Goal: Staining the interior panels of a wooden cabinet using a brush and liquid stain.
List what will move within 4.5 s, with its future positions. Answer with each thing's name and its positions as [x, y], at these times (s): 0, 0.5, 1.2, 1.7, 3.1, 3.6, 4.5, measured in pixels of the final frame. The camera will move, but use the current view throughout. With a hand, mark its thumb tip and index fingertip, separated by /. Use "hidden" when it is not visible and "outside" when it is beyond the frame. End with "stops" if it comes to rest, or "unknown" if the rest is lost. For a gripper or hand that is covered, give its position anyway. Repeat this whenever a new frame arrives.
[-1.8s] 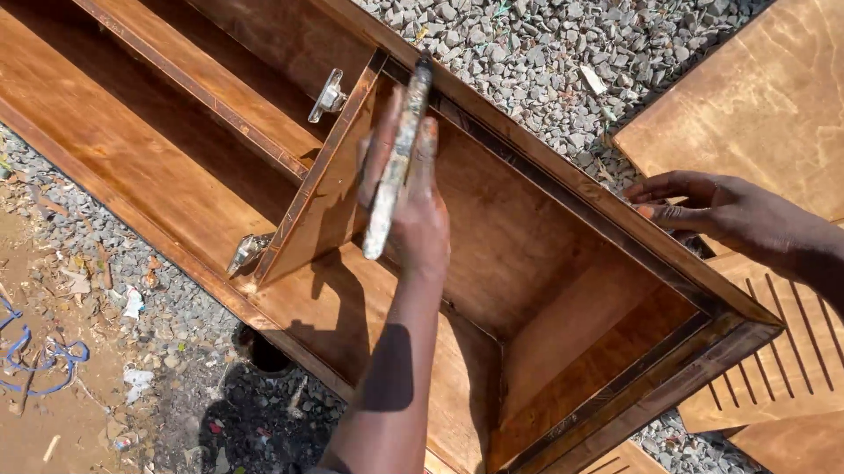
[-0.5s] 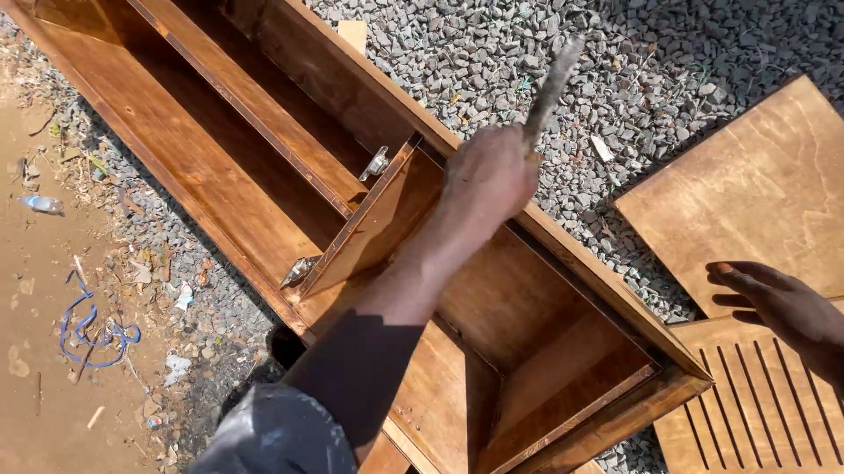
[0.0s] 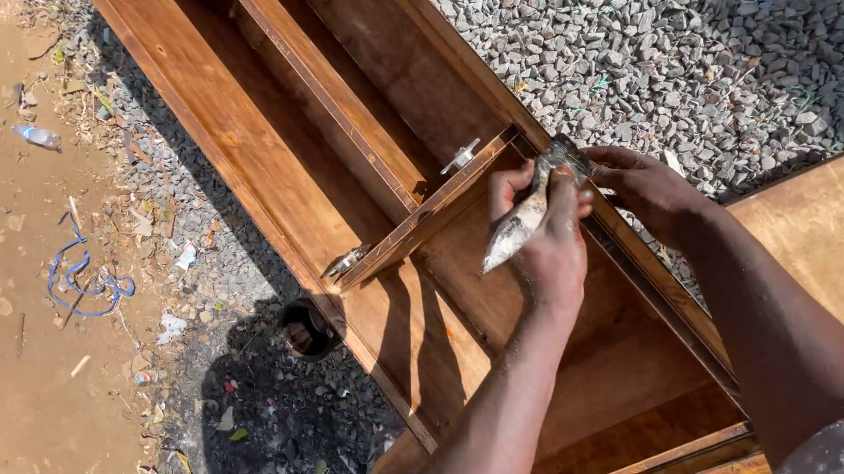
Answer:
paintbrush with worn white handle: [534, 204] [520, 232] [469, 107] [557, 6] [233, 387] [303, 317] [125, 316]
left hand: [565, 171]/[541, 178] [543, 195]/[524, 197] [494, 99]/[483, 90] [542, 54]/[527, 39] [262, 389]/[260, 369] [307, 325]/[306, 318] [131, 321]/[142, 315]
right hand: [595, 175]/[579, 161] [601, 183]/[595, 165] [599, 182]/[601, 169] [709, 320]/[721, 291] outside/[389, 458] [309, 370]/[324, 364] [242, 318]/[238, 307]

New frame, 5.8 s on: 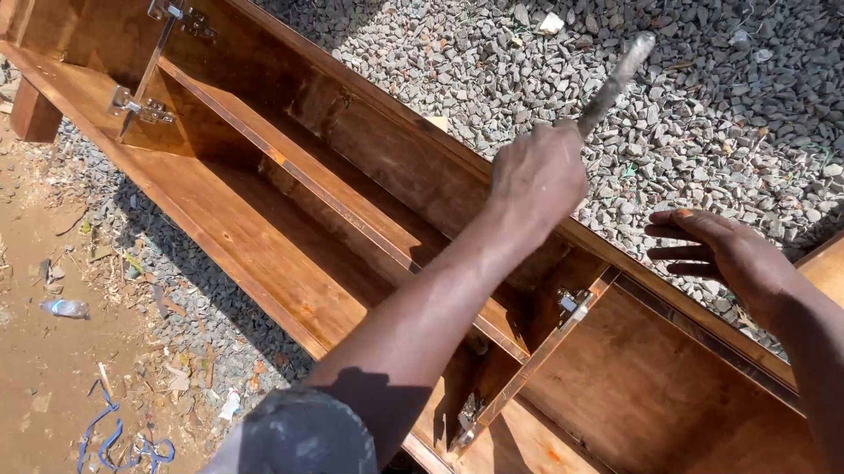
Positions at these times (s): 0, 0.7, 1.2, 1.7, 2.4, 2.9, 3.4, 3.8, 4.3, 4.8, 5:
paintbrush with worn white handle: [600, 103] [303, 92] [298, 99] [236, 63] [249, 30] outside [472, 53] [234, 355] outside [382, 457] outside
left hand: [567, 149]/[562, 152] [336, 88]/[328, 70] [307, 82]/[315, 72] [247, 45]/[227, 15] [253, 29]/[252, 13] outside [472, 98]/[465, 114] [257, 340]/[246, 332] outside [392, 466]/[390, 463] outside
right hand: [684, 211]/[649, 218] [490, 84]/[473, 117] outside/[350, 42] [339, 7]/[338, 38] outside/[340, 36] outside/[407, 6] unknown

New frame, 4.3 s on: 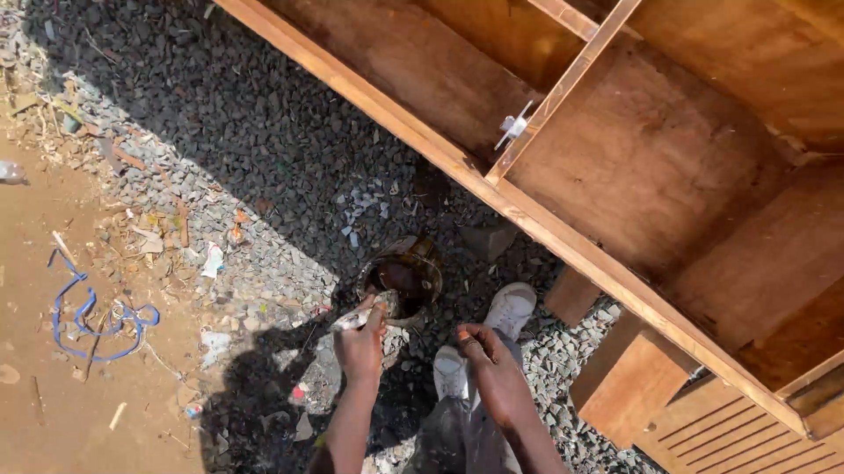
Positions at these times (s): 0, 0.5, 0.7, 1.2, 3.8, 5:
paintbrush with worn white handle: [365, 312] [384, 282] [359, 311] [337, 343] [730, 195] [395, 311]
left hand: [382, 310]/[370, 322] [395, 288]/[392, 288] [372, 308]/[375, 320] [333, 342]/[344, 331] [754, 199]/[737, 214] [395, 321]/[403, 328]
right hand: [466, 339]/[456, 336] [440, 406]/[430, 407] [477, 411]/[465, 410] outside/[776, 468] unknown

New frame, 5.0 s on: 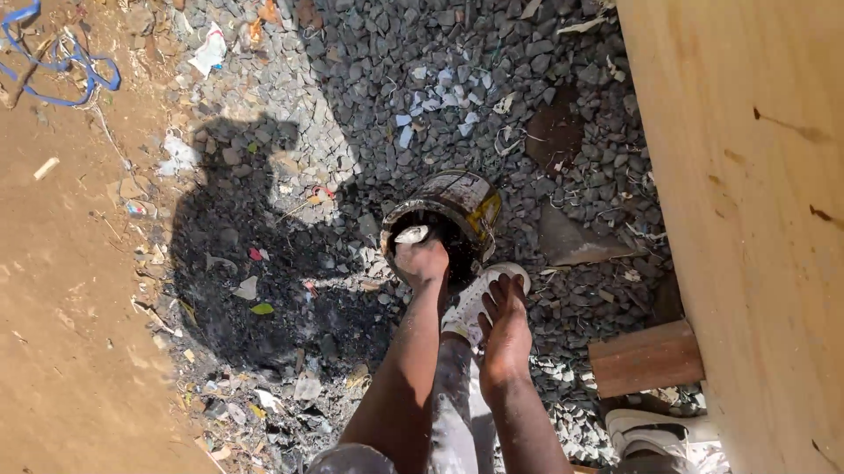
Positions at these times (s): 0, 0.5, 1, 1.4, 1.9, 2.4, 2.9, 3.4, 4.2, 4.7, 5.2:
paintbrush with worn white handle: [413, 236] [329, 300] outside [804, 360] outside [778, 370] [735, 387] outside outside outside [398, 371]
left hand: [407, 247]/[412, 260] [321, 306]/[345, 294] outside [784, 382]/[766, 380] outside [790, 392]/[777, 402] [719, 434]/[728, 402] outside outside outside [386, 357]/[397, 346]
right hand: [518, 280]/[501, 277] outside outside outside outside outside outside outside outside outside outside

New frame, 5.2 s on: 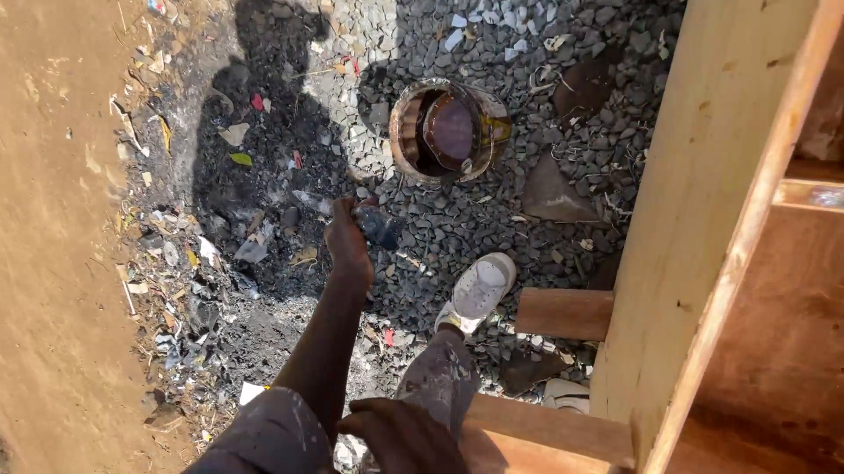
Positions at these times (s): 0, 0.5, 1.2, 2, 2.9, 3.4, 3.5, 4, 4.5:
paintbrush with worn white handle: [353, 219] [395, 189] [405, 202] [365, 264] [305, 276] outside outside [729, 443] [672, 386]
open can of wood stain: [448, 130] [444, 130] [443, 219] [428, 232] [428, 232] [428, 232] [428, 232] hidden hidden
left hand: [349, 200]/[361, 199] [402, 181]/[407, 177] [420, 196]/[433, 208] [389, 261]/[382, 249] [321, 270]/[327, 269] outside outside outside/[742, 383] [697, 421]/[684, 430]
right hand: [326, 469]/[336, 426] [355, 394]/[343, 391] [380, 360]/[383, 345] [382, 334]/[394, 318] [381, 440]/[380, 399] outside outside outside outside

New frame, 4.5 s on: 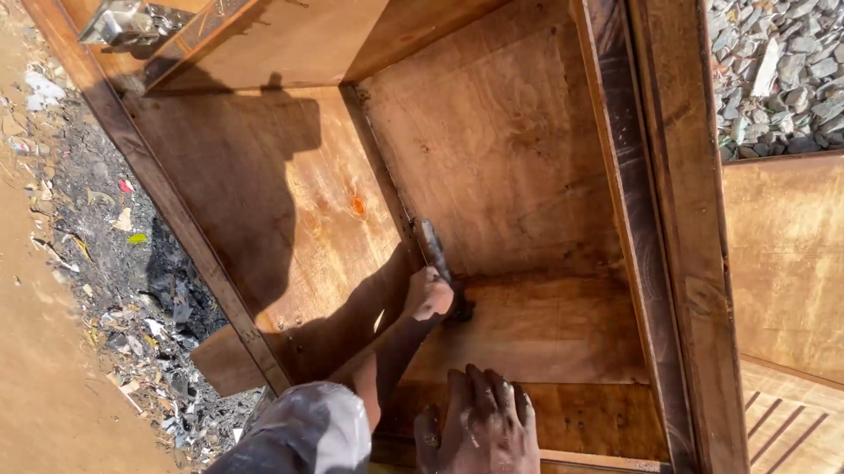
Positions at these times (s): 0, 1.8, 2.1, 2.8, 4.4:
paintbrush with worn white handle: [443, 267] [410, 280] [488, 288] [494, 274] [236, 253]
left hand: [477, 288]/[464, 299] [406, 314]/[406, 303] [495, 302]/[485, 301] [510, 299]/[505, 297] [247, 243]/[249, 247]
right hand: [429, 412]/[456, 379] [327, 446]/[336, 443] unknown

